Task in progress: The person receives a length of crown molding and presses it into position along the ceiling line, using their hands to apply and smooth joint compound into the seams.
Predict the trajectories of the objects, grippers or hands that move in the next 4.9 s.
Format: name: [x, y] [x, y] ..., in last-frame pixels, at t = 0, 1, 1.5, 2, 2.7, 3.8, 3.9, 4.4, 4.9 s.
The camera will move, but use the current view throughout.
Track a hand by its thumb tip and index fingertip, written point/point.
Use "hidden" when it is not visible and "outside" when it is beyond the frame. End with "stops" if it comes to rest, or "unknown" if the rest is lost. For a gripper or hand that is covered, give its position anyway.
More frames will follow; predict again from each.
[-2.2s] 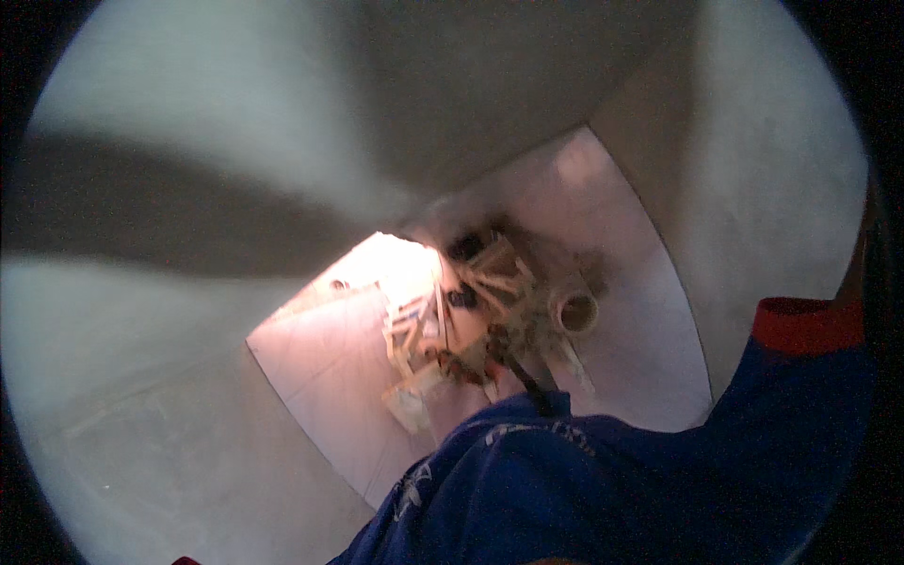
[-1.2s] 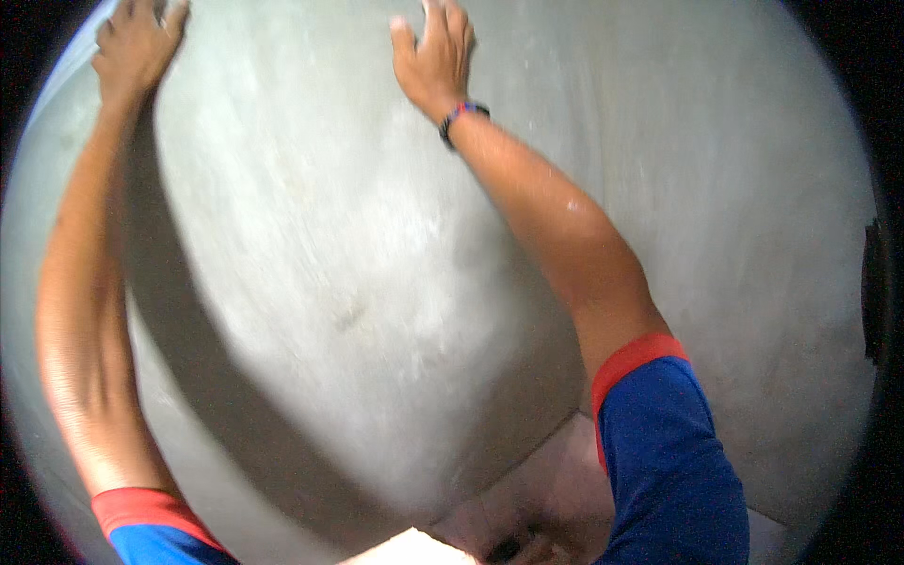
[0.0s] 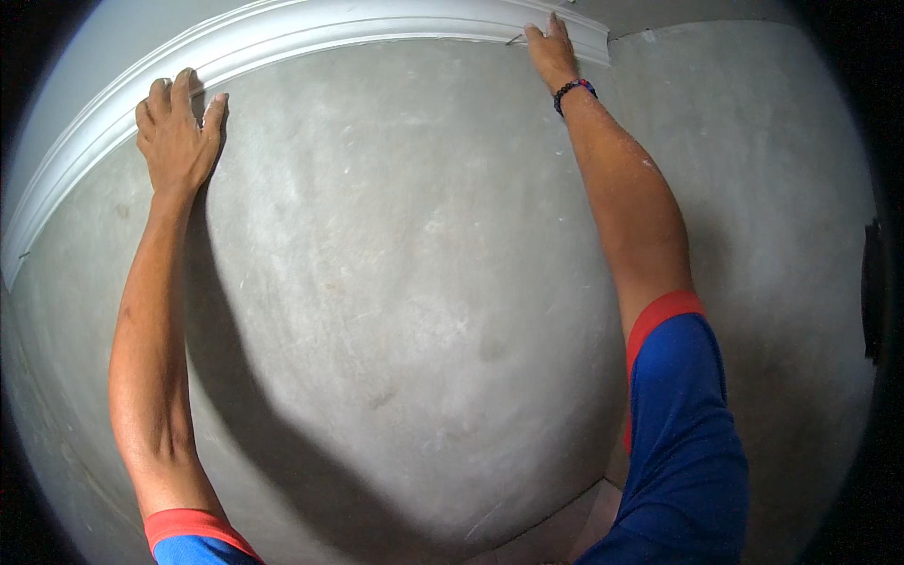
white crown molding: [261, 34] [239, 31] [175, 27] hidden hidden outside outside hidden outside
left hand: [219, 99]/[188, 71] [204, 96]/[167, 72] [159, 93]/[126, 65] unknown
right hand: [529, 25]/[556, 11] [534, 1]/outside outside outside unknown

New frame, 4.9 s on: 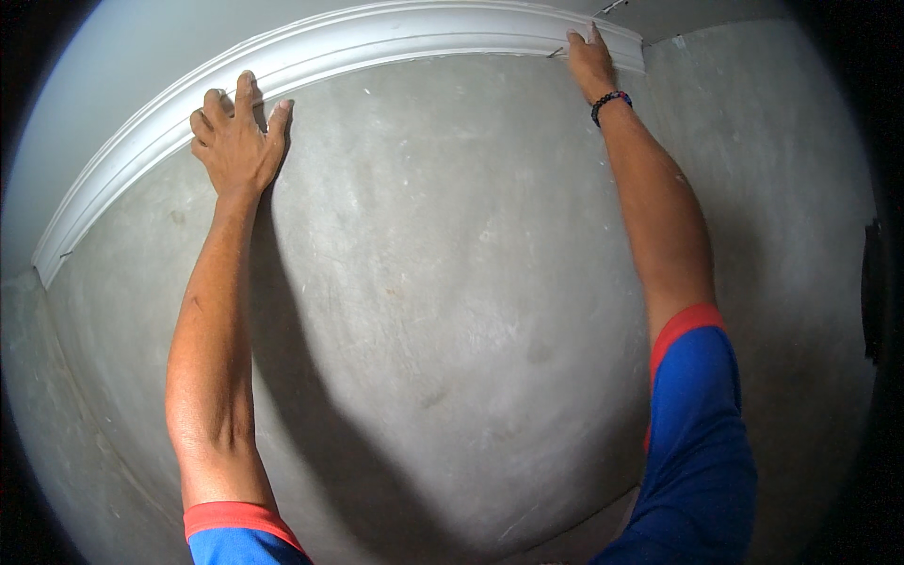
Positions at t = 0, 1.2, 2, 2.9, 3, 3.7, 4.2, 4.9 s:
white crown molding: [308, 49] [304, 51] [303, 52] [295, 56] [296, 55] [271, 65] [260, 74] [284, 59]
right hand: [566, 29]/[587, 21] [592, 43]/[613, 31] [609, 58]/[620, 45] [487, 42]/[505, 14] [488, 39]/[506, 10] [422, 53]/[414, 17] [343, 75]/[328, 42] [509, 41]/[524, 21]

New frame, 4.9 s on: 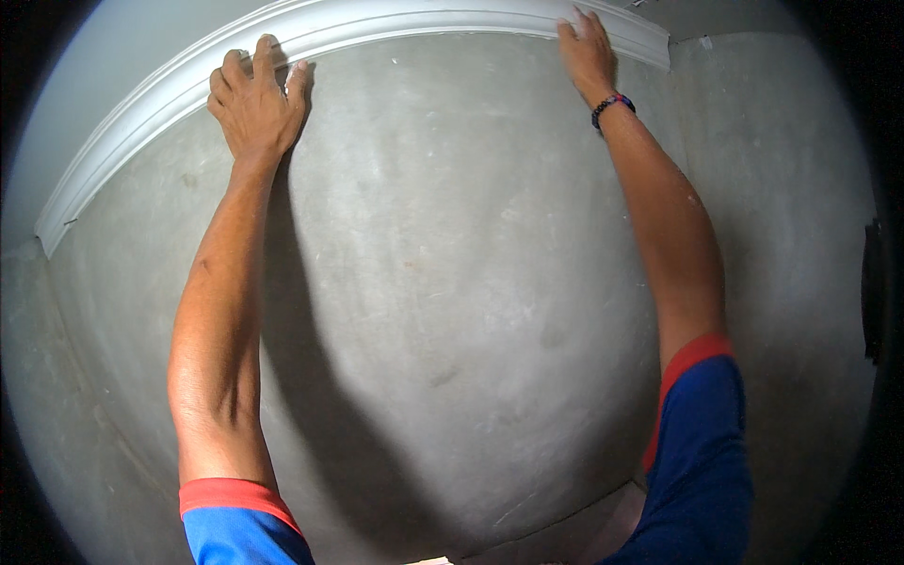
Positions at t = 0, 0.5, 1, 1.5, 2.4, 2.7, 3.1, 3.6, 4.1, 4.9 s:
white crown molding: [322, 23] [335, 22] [323, 25] [308, 25] [330, 23] [334, 24] [345, 19] [344, 21] [346, 18] [352, 22]
left hand: [301, 68]/[272, 40] [426, 52]/[415, 9] [492, 51]/outside unknown
right hand: [566, 28]/[581, 10] [587, 31]/[601, 15] [604, 41]/[618, 24] [628, 39]/[639, 39] [654, 45]/[655, 40] [657, 51]/[664, 27] [630, 42]/[643, 18] [591, 30]/[598, 7] [572, 10]/outside [673, 78]/[682, 59]

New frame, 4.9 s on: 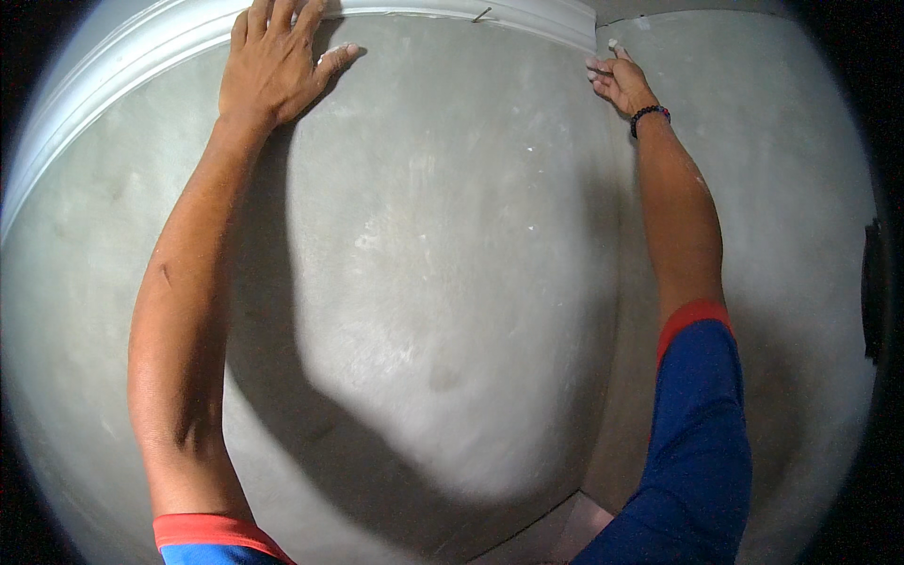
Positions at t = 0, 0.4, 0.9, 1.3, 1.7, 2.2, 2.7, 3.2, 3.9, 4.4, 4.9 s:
white crown molding: [205, 23] [221, 24] [232, 19] [232, 18] [220, 26] [201, 20] [201, 0] [203, 4] [224, 12] outside outside
left hand: [351, 45]/outside [373, 42]/outside [373, 36]/outside [368, 39]/outside [370, 39]/outside [356, 38]/outside [371, 36]/outside [368, 40]/outside [364, 49]/[339, 5] [359, 39]/outside [397, 23]/outside
right hand: [601, 64]/[613, 46] [580, 68]/[598, 49] [580, 70]/[578, 70] [577, 74]/[576, 76] [567, 66]/[569, 71] [527, 61]/[529, 68] [490, 57]/[487, 62] [477, 65]/[501, 39] [554, 76]/[557, 76] [523, 76]/[533, 52] [499, 57]/[505, 32]

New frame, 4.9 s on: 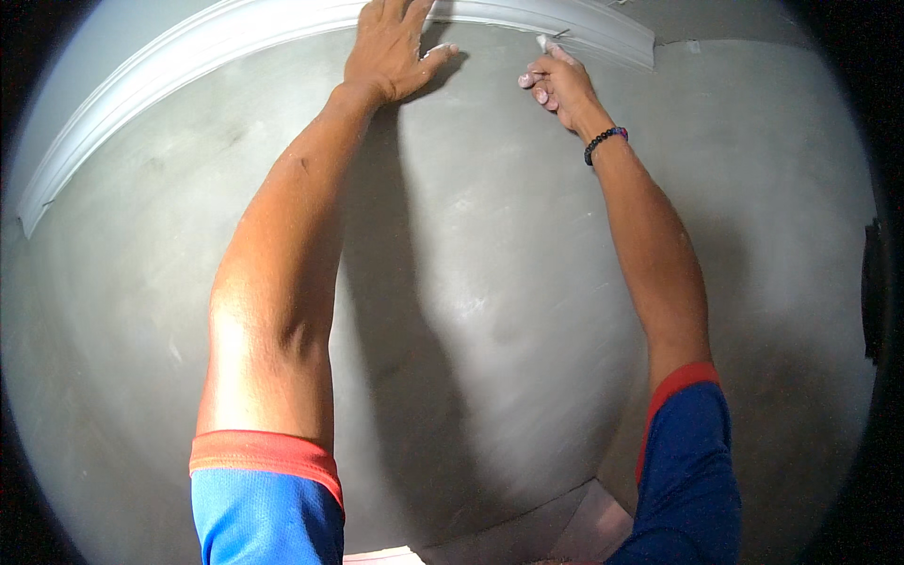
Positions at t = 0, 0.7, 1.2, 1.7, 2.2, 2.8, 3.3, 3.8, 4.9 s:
white crown molding: [325, 14] [590, 58] stops
left hand: [449, 45]/outside [400, 74]/[355, 29] [467, 97]/[430, 43] [471, 102]/[425, 49] [462, 97]/[417, 46] [461, 87]/[420, 35] [462, 83]/[430, 28] [458, 87]/[434, 35] [451, 76]/[382, 60]
right hand: [533, 66]/[546, 46] [516, 59]/[513, 67] [528, 55]/[517, 57] [564, 43]/[529, 21] [590, 45]/[547, 30] [558, 48]/[528, 29] [655, 84]/[621, 59] [648, 82]/[644, 87] [448, 48]/[448, 57]

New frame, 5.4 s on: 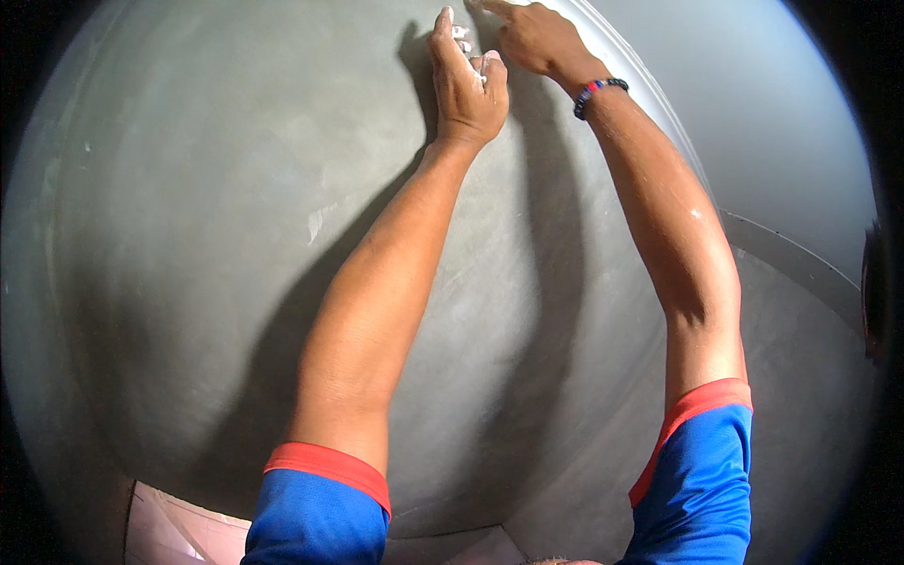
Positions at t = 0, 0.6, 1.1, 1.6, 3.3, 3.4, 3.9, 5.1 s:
left hand: [478, 55]/[442, 4] [505, 58]/[469, 1] [479, 52]/outside [484, 107]/[464, 46] [551, 148]/[551, 61] [561, 193]/[581, 90] [596, 336]/[668, 304] [568, 305]/[627, 274]
right hand: [496, 19]/[484, 0] [627, 125]/[606, 88] [677, 224]/[685, 207] [675, 239]/[681, 224] [692, 251]/[690, 260] [689, 250]/[686, 258] [689, 206]/[691, 150] [658, 179]/[658, 126]

